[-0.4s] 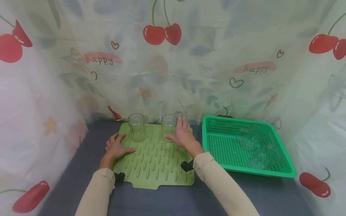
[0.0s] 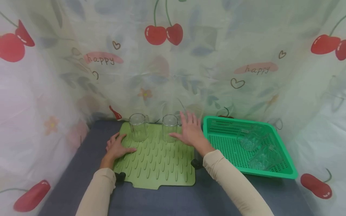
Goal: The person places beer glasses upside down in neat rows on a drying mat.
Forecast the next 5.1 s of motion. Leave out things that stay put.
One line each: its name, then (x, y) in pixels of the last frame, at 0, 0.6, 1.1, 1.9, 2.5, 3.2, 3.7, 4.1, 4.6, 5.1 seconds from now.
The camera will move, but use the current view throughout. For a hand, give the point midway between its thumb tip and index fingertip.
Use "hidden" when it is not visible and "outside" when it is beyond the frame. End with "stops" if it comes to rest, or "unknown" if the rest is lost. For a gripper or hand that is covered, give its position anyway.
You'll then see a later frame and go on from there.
clear glass beer mug: (251, 139) (251, 139) (251, 139) (251, 139) (251, 139) (251, 139) (251, 139) (249, 140) (249, 139) (243, 137)

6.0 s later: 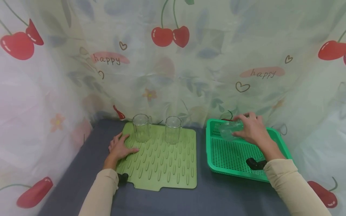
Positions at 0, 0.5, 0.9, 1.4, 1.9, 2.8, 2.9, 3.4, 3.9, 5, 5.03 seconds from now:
clear glass beer mug: (232, 130) (225, 127) (218, 127) (205, 129) (190, 134) (164, 141) (162, 141) (155, 141) (150, 142) (145, 146) (145, 146)
right hand: (230, 126) (225, 125) (219, 125) (207, 127) (195, 130) (170, 138) (168, 139) (161, 139) (156, 140) (151, 143) (151, 143)

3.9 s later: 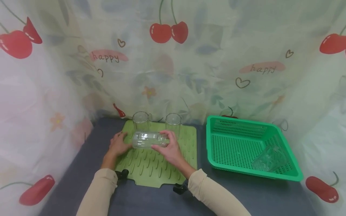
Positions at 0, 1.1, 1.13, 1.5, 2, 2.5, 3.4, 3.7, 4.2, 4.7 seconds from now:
clear glass beer mug: (150, 140) (145, 144) (145, 144) (144, 143) (145, 144) (143, 144) (140, 147) (139, 146) stops
left hand: (132, 136) (135, 130) (135, 130) (137, 131) (139, 132) (138, 130) (138, 130) (136, 130) (128, 131) (125, 135)
right hand: (156, 138) (151, 141) (151, 141) (151, 140) (152, 139) (154, 140) (142, 145) (141, 146) stops

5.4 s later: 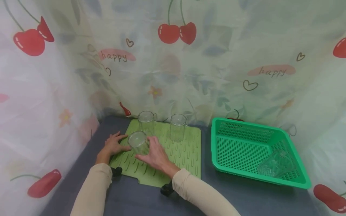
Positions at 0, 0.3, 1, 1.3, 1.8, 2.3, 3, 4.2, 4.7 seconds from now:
right hand: (142, 145) (138, 144) (136, 145) (137, 145) (137, 145) (140, 146) (145, 145) (161, 133) unknown

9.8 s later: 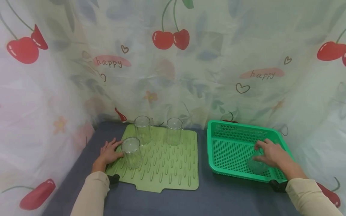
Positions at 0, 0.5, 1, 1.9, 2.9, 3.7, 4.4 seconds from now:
clear glass beer mug: (261, 161) (253, 153) (247, 146) (233, 132) (216, 132) (200, 137) (185, 140)
right hand: (251, 154) (247, 147) (244, 141) (236, 129) (222, 129) (205, 134) (192, 138)

